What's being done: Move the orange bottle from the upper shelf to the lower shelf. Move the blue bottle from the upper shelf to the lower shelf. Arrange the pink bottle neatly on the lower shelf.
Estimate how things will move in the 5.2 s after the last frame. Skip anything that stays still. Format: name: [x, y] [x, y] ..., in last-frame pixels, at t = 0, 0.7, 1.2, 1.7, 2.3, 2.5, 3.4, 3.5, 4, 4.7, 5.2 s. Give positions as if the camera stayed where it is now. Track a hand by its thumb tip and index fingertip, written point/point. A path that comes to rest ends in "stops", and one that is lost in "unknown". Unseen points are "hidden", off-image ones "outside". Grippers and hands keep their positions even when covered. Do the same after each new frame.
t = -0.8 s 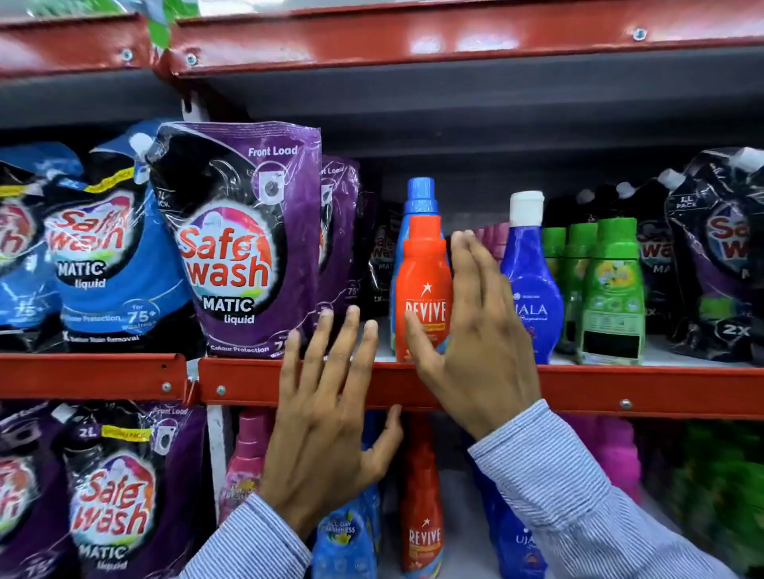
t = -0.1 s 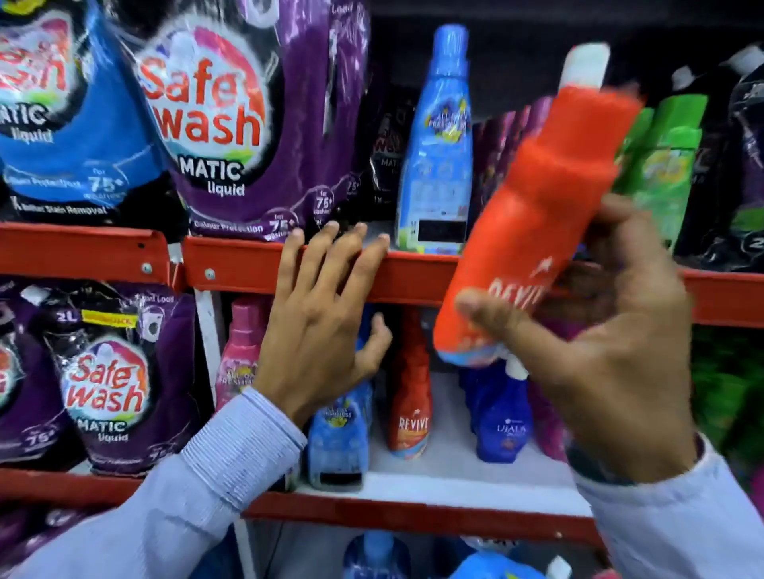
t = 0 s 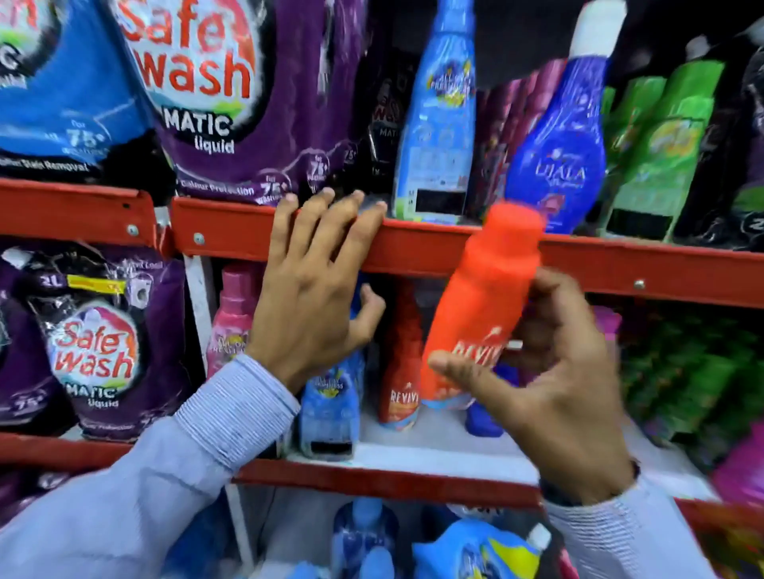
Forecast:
orange Revive bottle: [483, 308] [407, 416] stops
blue Ujala bottle with white cap: [566, 134] [566, 134] [566, 134] [566, 134] [741, 94] [669, 286] [509, 412] [513, 415] stops
pink Vanish bottle: [743, 466] [743, 466] [743, 466] [743, 466] [743, 466] [743, 466] [743, 466] [743, 466] [743, 466] outside [667, 422]
left hand: [368, 287]/[370, 202] [362, 290]/[370, 205] [400, 293]/[388, 200] [463, 308]/[469, 212] [469, 302]/[462, 221] [471, 301]/[462, 223] [484, 308]/[466, 218] [496, 327]/[476, 233] [611, 551]/[602, 476] [574, 539]/[557, 482] [555, 534]/[563, 476]
right hand: [428, 361]/[492, 274] [380, 436]/[423, 388] [480, 322]/[523, 262] [510, 191]/[623, 107] [628, 174]/outside [584, 342]/[712, 273] [476, 450]/[525, 401] [486, 453]/[536, 401] [717, 471]/outside [656, 445]/[731, 430] [568, 450]/[627, 429]

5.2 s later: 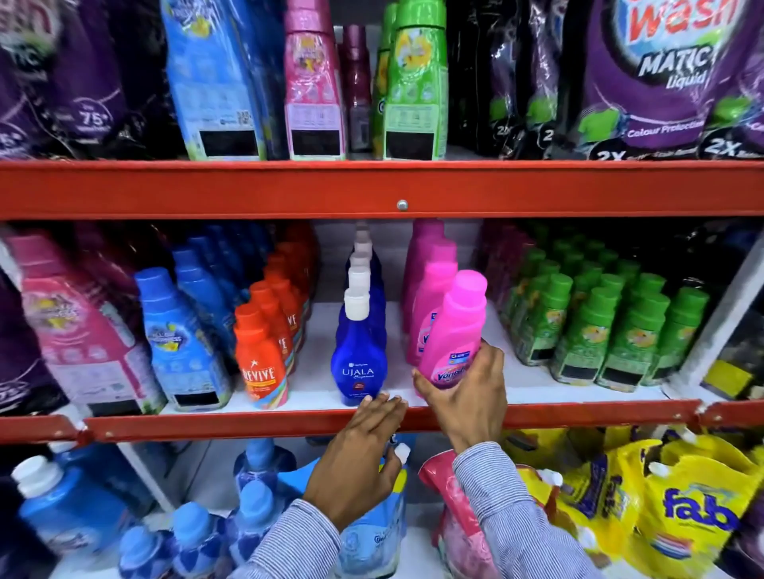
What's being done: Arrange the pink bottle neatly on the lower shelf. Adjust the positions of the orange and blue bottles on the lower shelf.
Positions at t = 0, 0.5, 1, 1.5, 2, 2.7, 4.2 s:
left hand: [394, 446]/[408, 396] [386, 444]/[401, 395] [233, 403]/[238, 375] [247, 392]/[243, 362] [245, 392]/[237, 364] [331, 385]/[334, 362] [427, 381]/[414, 358]
right hand: [413, 373]/[470, 348] [408, 371]/[476, 343] [294, 385]/[291, 360] [283, 387]/[285, 368] [289, 395]/[291, 370] [382, 384]/[383, 361] [474, 386]/[468, 363]

